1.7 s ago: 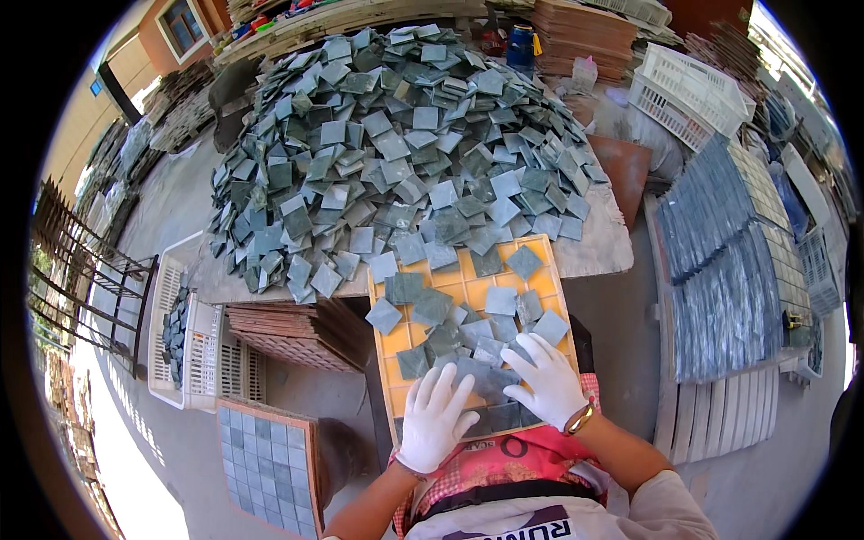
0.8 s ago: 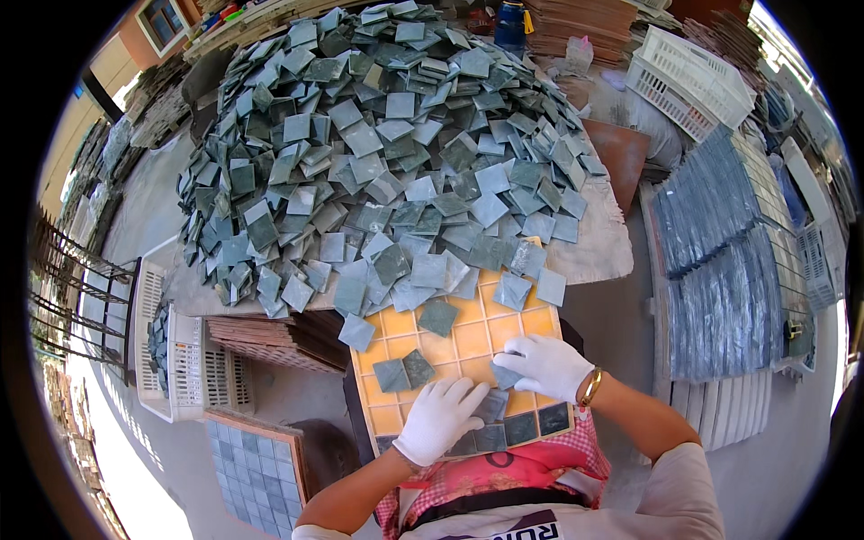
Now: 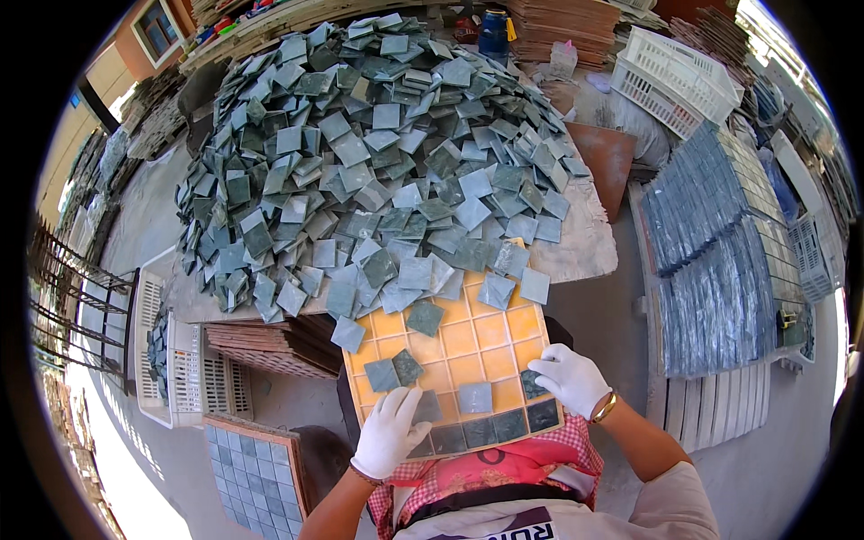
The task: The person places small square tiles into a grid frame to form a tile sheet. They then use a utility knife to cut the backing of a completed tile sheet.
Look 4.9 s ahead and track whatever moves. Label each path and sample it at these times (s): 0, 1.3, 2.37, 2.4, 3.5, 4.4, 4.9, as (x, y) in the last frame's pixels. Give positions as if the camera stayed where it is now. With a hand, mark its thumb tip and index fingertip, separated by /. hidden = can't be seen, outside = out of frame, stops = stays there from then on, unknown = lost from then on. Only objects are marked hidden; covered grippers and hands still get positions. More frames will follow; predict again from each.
gray-green square tile: (405, 367) (405, 367) (405, 367) (405, 367) (405, 367) (406, 374) (380, 419)
gray-green square tile: (382, 375) (382, 375) (382, 375) (382, 375) (387, 380) (410, 417) (409, 417)
gray-green square tile: (424, 317) (424, 317) (424, 317) (424, 317) (480, 400) hidden hidden
gray-green square tile: (475, 398) (502, 396) stops
left hand: (425, 426)/(418, 392) (439, 423)/(431, 394) (430, 438)/(424, 401) (431, 434)/(426, 398) (398, 397)/(381, 363) (403, 426)/(392, 401) (388, 432)/(364, 401)
right hand: (538, 383)/(535, 370) (515, 401)/(511, 383) (507, 426)/(503, 409) (504, 422)/(500, 406) (489, 414)/(478, 381) (423, 387)/(407, 358) (404, 415)/(386, 395)

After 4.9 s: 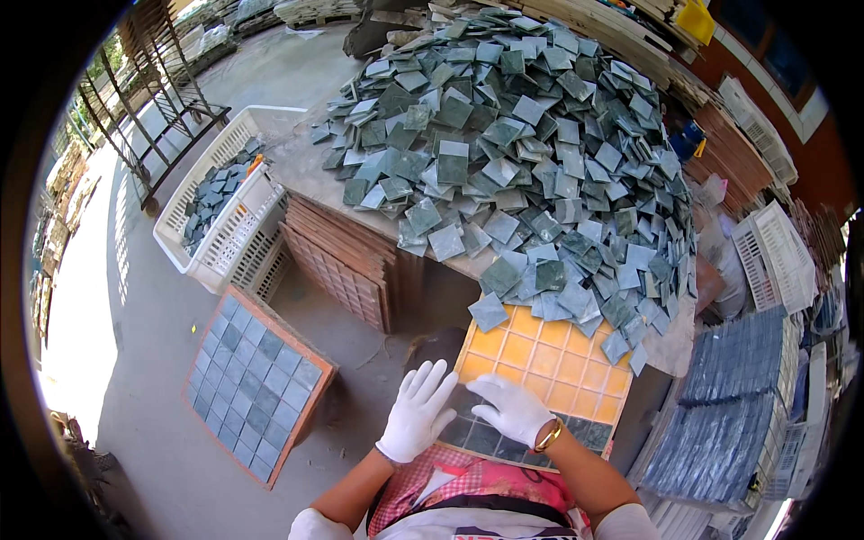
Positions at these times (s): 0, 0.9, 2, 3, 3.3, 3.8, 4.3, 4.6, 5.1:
gray-green square tile: (487, 312) (480, 363) hidden hidden hidden hidden (474, 370) stops
left hand: (452, 414)/(454, 376) (434, 377)/(431, 353) (493, 376)/(503, 335) (499, 404)/(508, 369) (501, 337)/(502, 297) (517, 344)/(518, 331) (538, 407)/(553, 383) (538, 411)/(553, 385) (591, 369)/(611, 342)
right hand: (479, 406)/(474, 380) (494, 361)/(489, 347) (530, 366)/(539, 330) (531, 399)/(536, 366) (564, 319)/(576, 287) (587, 386)/(580, 373) (569, 409)/(573, 398) (565, 412)/(574, 396) (624, 368)/(636, 347)

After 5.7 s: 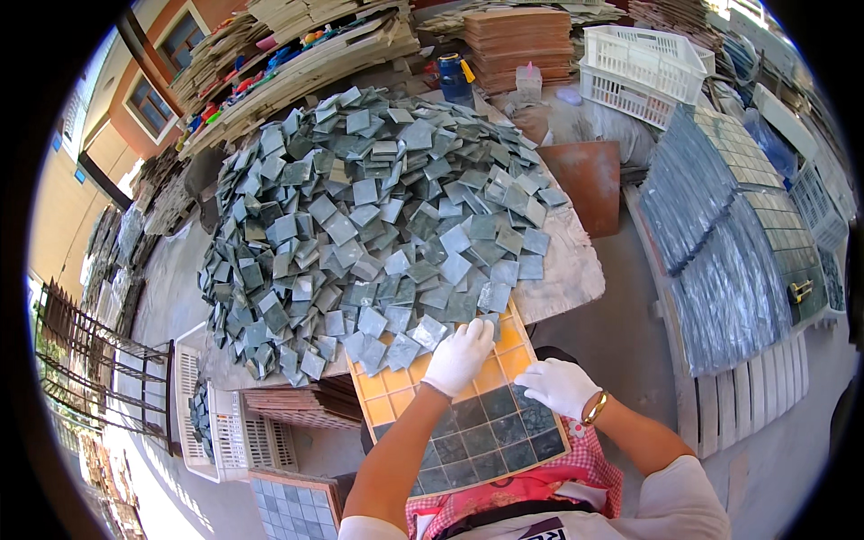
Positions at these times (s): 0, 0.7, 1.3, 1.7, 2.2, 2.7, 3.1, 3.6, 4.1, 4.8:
gray-green square tile: (487, 327) (472, 328) (487, 375) (484, 377) (459, 396) hidden hidden hidden hidden hidden
gray-green square tile: (494, 297) (493, 287) (522, 333) (505, 347) (492, 375) stops
gray-green square tile: hidden hidden (465, 306) (465, 306) (465, 306) (475, 312) (524, 357) stops
white-streaked square tile: (429, 332) (429, 332) (429, 332) (429, 332) (429, 332) (429, 332) (429, 332) (435, 331) (446, 387) (463, 385)
gray-green square tile: hidden hidden hidden hidden hidden hidden (483, 289) (483, 289) (499, 305) (505, 337)
left hand: (487, 347)/(486, 328) (459, 320)/(461, 311) (489, 390)/(481, 358) (476, 393)/(466, 366) (453, 401)/(458, 392) (191, 431)/(196, 427) (360, 386)/(351, 367) (447, 346)/(430, 318) (434, 381)/(439, 370) (471, 401)/(461, 374)
right hand: (528, 394)/(523, 384) (505, 310)/(503, 277) (529, 323)/(516, 321) (514, 344)/(501, 324) (474, 364)/(463, 341) (484, 312)/(481, 297) (526, 348)/(514, 342) (509, 359)/(507, 331) (499, 293)/(494, 288) (505, 367)/(500, 325)

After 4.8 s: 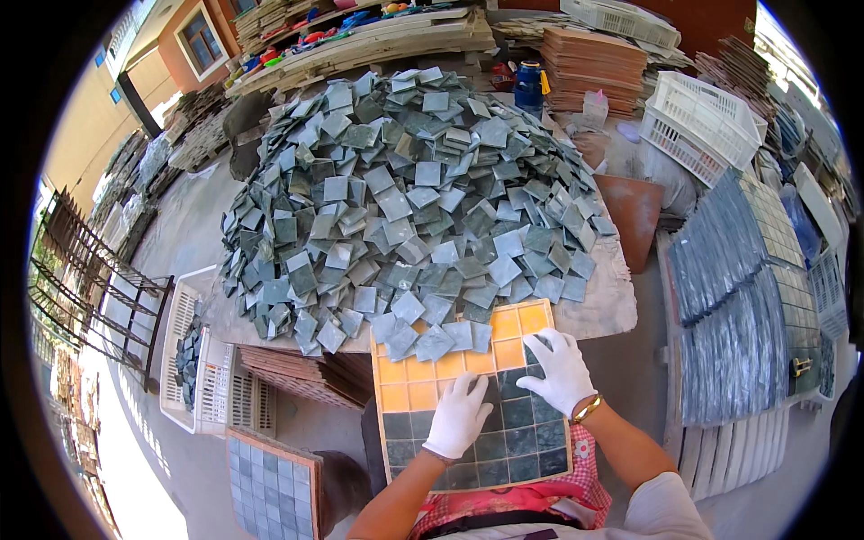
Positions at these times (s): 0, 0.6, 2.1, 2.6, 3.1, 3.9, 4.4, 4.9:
white-streaked square tile: (485, 389) (485, 387) (488, 385) (476, 389) (361, 435) hidden hidden hidden
left hand: (487, 406)/(483, 377) (472, 389)/(469, 368) (483, 394)/(477, 378) (472, 393)/(467, 379) (348, 432)/(355, 424) (385, 352)/(368, 328) (418, 358)/(421, 343) (432, 392)/(427, 377)
right hand: (527, 379)/(532, 337) (539, 363)/(553, 329) (483, 344)/(494, 326) (506, 331)/(500, 330) (494, 379)/(495, 369) (475, 327)/(477, 297) (469, 360)/(463, 351) (468, 400)/(465, 375)

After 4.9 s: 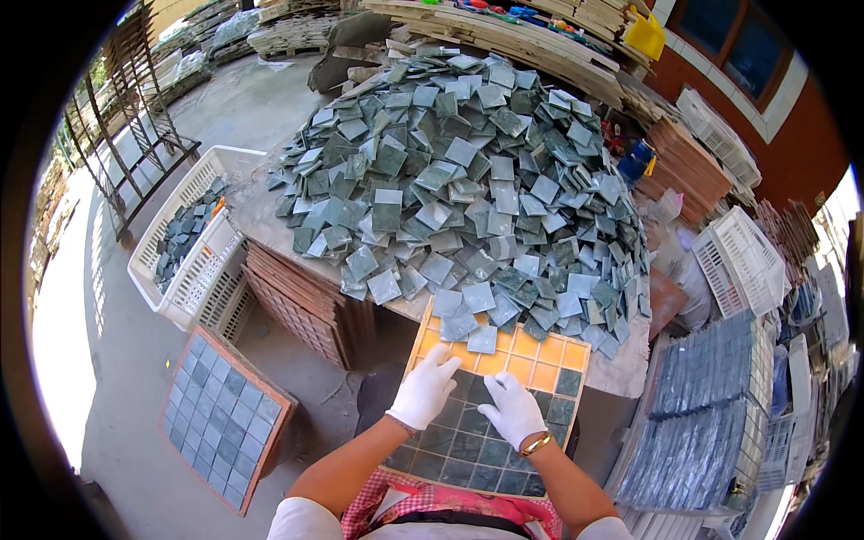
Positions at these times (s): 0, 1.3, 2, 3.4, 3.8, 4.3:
left hand: (454, 383)/(456, 368) (416, 412)/(407, 381) (449, 399)/(445, 361) (434, 356)/(439, 334) (435, 328)/(437, 322) (433, 355)/(435, 327)
right hand: (483, 403)/(488, 379) (440, 373)/(439, 359) (494, 331)/(491, 317) (478, 324)/(480, 297) (487, 292)/(488, 276) (495, 346)/(493, 336)

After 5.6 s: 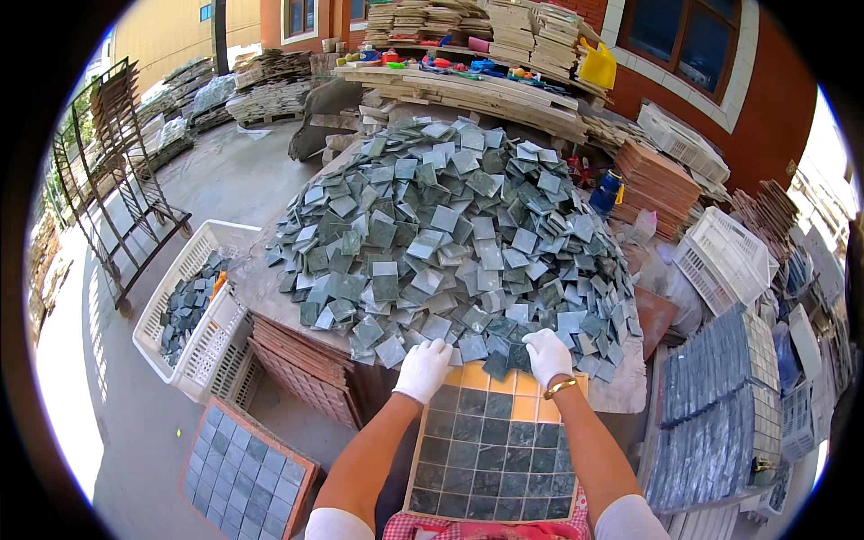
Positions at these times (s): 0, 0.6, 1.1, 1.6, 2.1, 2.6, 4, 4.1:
gray-green square tile: hidden (428, 355) (422, 383) (439, 398) hidden hidden hidden hidden
gray-green square tile: hidden (468, 339) (453, 367) (446, 372) stops
gray-green square tile: hidden hidden hidden (492, 369) (474, 376) stops
left hand: (446, 372)/(447, 353) (414, 359)/(424, 337) (411, 391)/(415, 361) (419, 398)/(423, 375) (459, 387)/(464, 362) (472, 424)/(471, 388) (519, 441)/(515, 399) (521, 438)/(518, 398)
right hand: (526, 347)/(525, 341) (477, 332)/(475, 327) (453, 361)/(450, 354) (488, 387)/(489, 358) (502, 385)/(508, 360) (501, 387)/(504, 376) (521, 397)/(524, 380) (530, 376)/(540, 359)

